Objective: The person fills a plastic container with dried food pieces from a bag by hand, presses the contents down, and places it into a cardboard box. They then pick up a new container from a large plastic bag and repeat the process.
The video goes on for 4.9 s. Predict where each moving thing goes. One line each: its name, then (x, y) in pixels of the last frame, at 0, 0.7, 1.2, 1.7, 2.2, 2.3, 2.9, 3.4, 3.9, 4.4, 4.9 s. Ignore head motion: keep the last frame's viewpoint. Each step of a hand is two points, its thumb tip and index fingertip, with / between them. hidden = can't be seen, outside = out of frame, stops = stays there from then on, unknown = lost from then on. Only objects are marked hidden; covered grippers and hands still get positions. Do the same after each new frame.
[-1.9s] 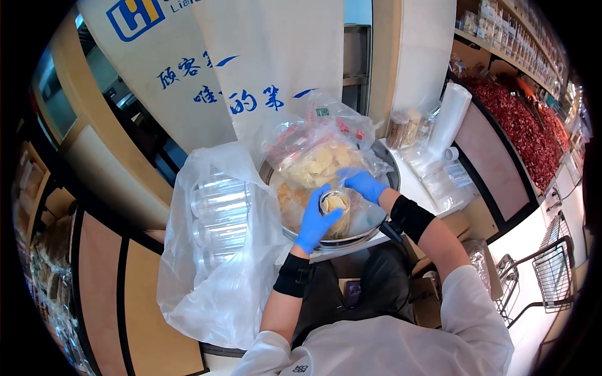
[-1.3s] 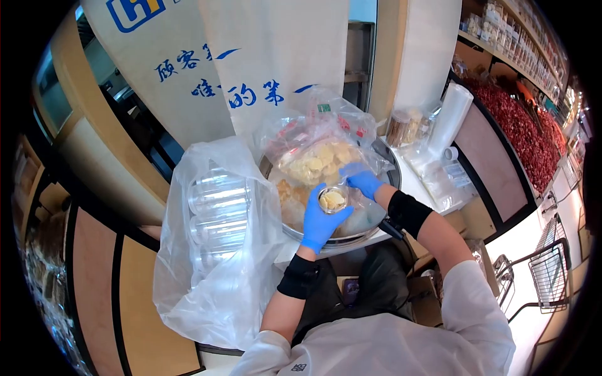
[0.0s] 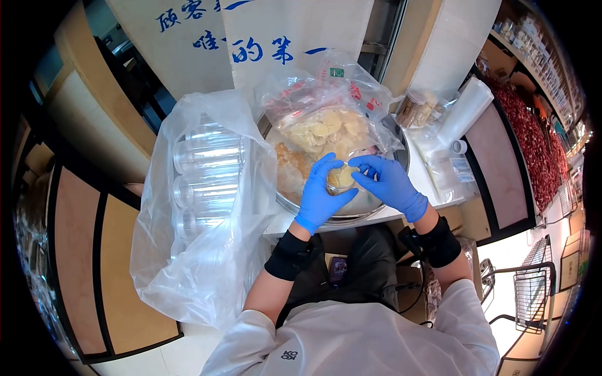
left hand: (354, 188)/(340, 162) (360, 199)/(340, 154) (358, 200)/(343, 155) (357, 197)/(339, 153) (362, 199)/(343, 162) (361, 198)/(342, 161) (361, 193)/(344, 160) stops
right hand: (356, 176)/(352, 161) (349, 182)/(345, 177) (349, 179)/(344, 174) (362, 168)/(358, 162) (355, 169)/(353, 169) (353, 169)/(350, 169) (351, 168)/(356, 165) (366, 160)/(367, 157) (345, 161)/(347, 158) (343, 148)/(339, 144) (360, 155)/(360, 156)

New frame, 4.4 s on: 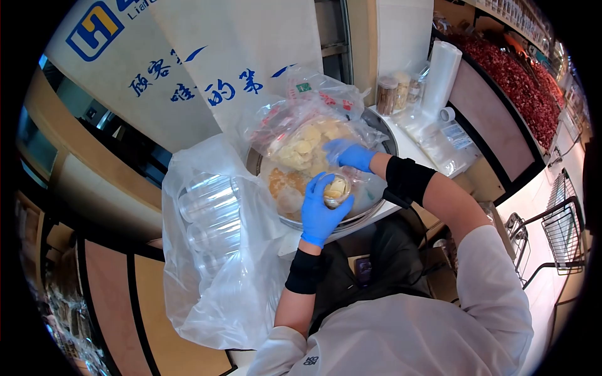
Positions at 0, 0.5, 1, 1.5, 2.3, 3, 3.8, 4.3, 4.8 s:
long pale dried slice: hidden hidden hidden hidden hidden hidden hidden (345, 160) (331, 175)
left hand: (349, 196)/(333, 179) (350, 196)/(334, 179) (350, 195)/(336, 177) (351, 194)/(318, 165) (347, 194)/(328, 174) (346, 194)/(325, 171) (345, 193)/(306, 165) (347, 200)/(312, 162) (342, 199)/(313, 163)
right hand: (330, 157)/(325, 154) (346, 158)/(348, 159) (345, 176)/(339, 169) (341, 177)/(337, 170) (359, 166)/(360, 168) (338, 153)/(335, 149) (347, 155)/(342, 153) (367, 146)/(362, 147) (337, 160)/(333, 158)

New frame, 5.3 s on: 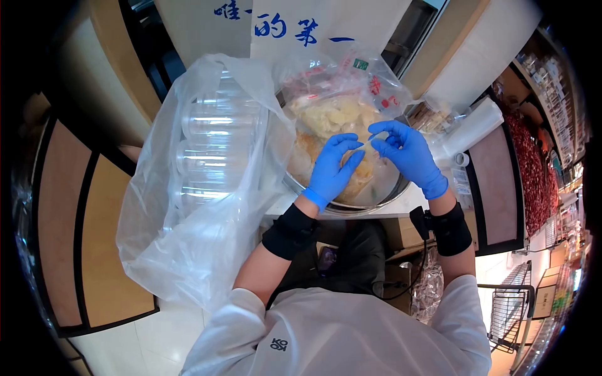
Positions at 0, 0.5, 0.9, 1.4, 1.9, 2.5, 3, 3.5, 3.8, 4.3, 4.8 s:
long pale dried slice: (371, 141) (370, 150) (364, 151) (373, 152) (369, 153) (370, 148) (366, 154) (351, 144) (349, 141) (350, 148) (348, 147)
left hand: (360, 155)/(360, 143) (364, 155)/(363, 147) (361, 157)/(360, 150) (363, 156)/(361, 149) (364, 157)/(361, 150) (365, 156)/(363, 146) (366, 161)/(364, 149) (357, 147)/(353, 129) (357, 144)/(354, 128) (358, 151)/(360, 142) (355, 150)/(357, 143)
right hand: (376, 142)/(373, 129) (374, 153)/(373, 145) (371, 153)/(370, 147) (377, 155)/(376, 146) (374, 158)/(373, 148) (381, 153)/(383, 145) (378, 159)/(378, 151) (383, 157)/(383, 146) (376, 163)/(374, 151) (365, 171)/(363, 166) (364, 173)/(359, 172)

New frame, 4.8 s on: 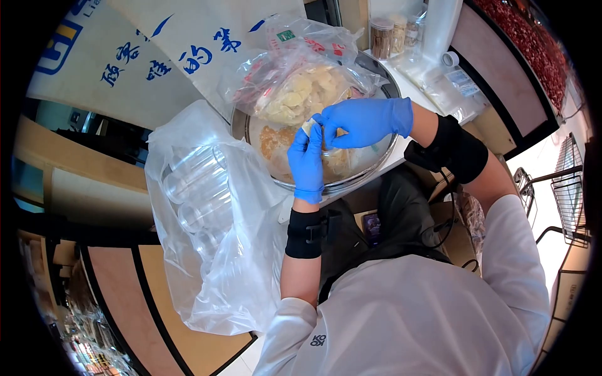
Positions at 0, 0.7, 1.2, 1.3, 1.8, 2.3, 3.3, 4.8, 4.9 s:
clear plastic jar of dried slices: (335, 157) (335, 157) (335, 157) (335, 157) (325, 148) (326, 143) (329, 139) (333, 143) (332, 143)
long pale dried slice: (309, 126) (311, 126) (324, 135) (327, 138) (325, 142) hidden hidden hidden hidden
left hand: (315, 126)/(317, 116) (318, 126)/(318, 115) (335, 139)/(326, 120) (338, 142)/(324, 118) (343, 148)/(318, 124) (342, 146)/(314, 132) (341, 148)/(309, 123) (343, 155)/(328, 126) (343, 154)/(330, 130)
right hand: (332, 146)/(331, 145) (338, 146)/(343, 144) (330, 129)/(325, 119) (330, 132)/(327, 123) (327, 135)/(324, 127) (355, 115)/(352, 110) (339, 117)/(340, 96) (334, 130)/(329, 125) (334, 129)/(329, 126)

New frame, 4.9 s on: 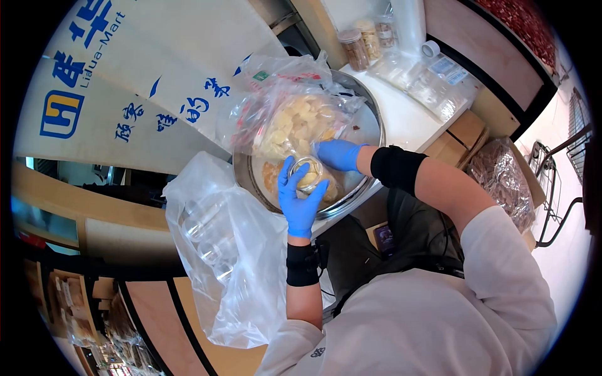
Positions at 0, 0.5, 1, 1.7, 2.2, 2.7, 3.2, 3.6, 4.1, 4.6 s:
clear plastic jar of dried slices: (309, 176) (307, 177) (304, 178) (301, 174) (302, 179) (301, 179) (302, 187) (304, 185) (303, 186) (300, 190)
pale yellow dried slice: hidden hidden (333, 123) (291, 169) (287, 184) (292, 181) (293, 175) (292, 168) hidden hidden
left hand: (324, 182)/(306, 163) (322, 180)/(292, 158) (315, 175)/(287, 159) (317, 175)/(277, 158) (317, 176)/(285, 160) (315, 178)/(284, 160) (303, 183)/(285, 162) (301, 181)/(289, 165) (302, 179)/(284, 164) (299, 184)/(283, 165)
right hand: (323, 155)/(318, 153) (325, 130)/(326, 131) (336, 108)/(335, 105) (296, 160)/(291, 155) (295, 183)/(288, 178) (305, 181)/(296, 178) (305, 174)/(297, 165) (298, 162)/(293, 154) (299, 173)/(289, 161) (303, 177)/(294, 167)

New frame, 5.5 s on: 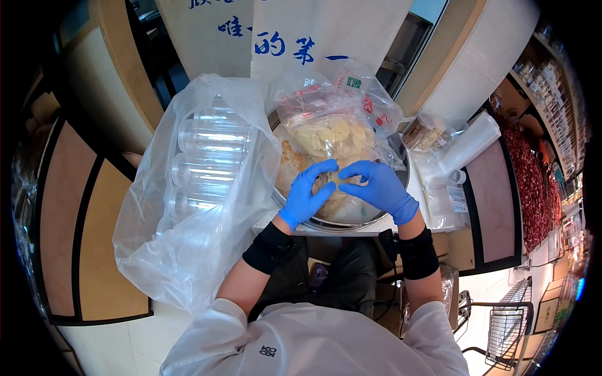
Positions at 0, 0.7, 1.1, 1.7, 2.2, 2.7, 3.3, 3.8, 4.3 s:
clear plastic jar of dried slices: (327, 192) (333, 194) (337, 190) (337, 190) (340, 193) (339, 194) (341, 193) (335, 189) (329, 190)
pale yellow dried slice: hidden hidden hidden hidden hidden hidden hidden (370, 167) (338, 172)
left hand: (333, 184)/(334, 165) (330, 181)/(334, 170) (331, 178)/(333, 168) (337, 182)/(336, 165) (342, 184)/(343, 169) (342, 185)/(345, 174) (342, 184)/(348, 174) (336, 181)/(338, 158) (333, 183)/(335, 156)
right hand: (344, 187)/(343, 174) (331, 211)/(334, 189) (373, 171)/(371, 163) (351, 165)/(355, 143) (355, 161)/(357, 148) (353, 160)/(364, 137) (366, 160)/(368, 159) (374, 170)/(377, 164) (348, 186)/(346, 179)

